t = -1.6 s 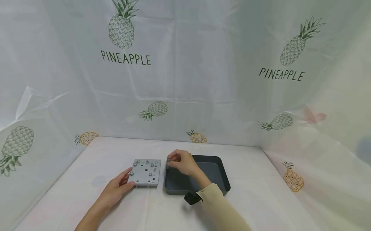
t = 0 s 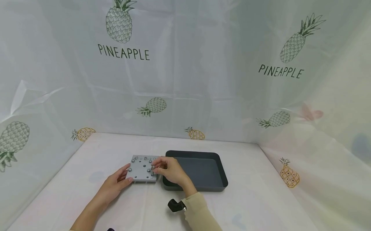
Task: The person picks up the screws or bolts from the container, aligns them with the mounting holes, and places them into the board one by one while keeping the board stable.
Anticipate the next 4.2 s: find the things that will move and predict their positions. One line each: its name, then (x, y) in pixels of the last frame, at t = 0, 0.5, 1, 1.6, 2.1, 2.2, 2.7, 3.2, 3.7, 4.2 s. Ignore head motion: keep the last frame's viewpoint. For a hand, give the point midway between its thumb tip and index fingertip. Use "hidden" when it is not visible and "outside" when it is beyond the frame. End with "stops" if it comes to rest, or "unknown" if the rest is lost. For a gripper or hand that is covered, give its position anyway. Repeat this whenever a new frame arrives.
right hand: (151, 171) (150, 173) (151, 175) (155, 169) (172, 157) (173, 158) (170, 164) (170, 165) (170, 168) (173, 169)

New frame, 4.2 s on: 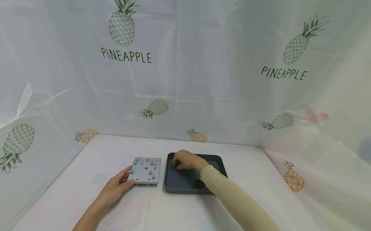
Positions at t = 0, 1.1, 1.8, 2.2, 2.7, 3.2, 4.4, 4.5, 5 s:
small silver bolt: (174, 167) (177, 167) (171, 163) (169, 163) (169, 162) (164, 165) (151, 173) (151, 173) (149, 176)
right hand: (175, 171) (178, 170) (171, 166) (169, 166) (168, 166) (163, 169) (151, 176) (150, 176) (148, 178)

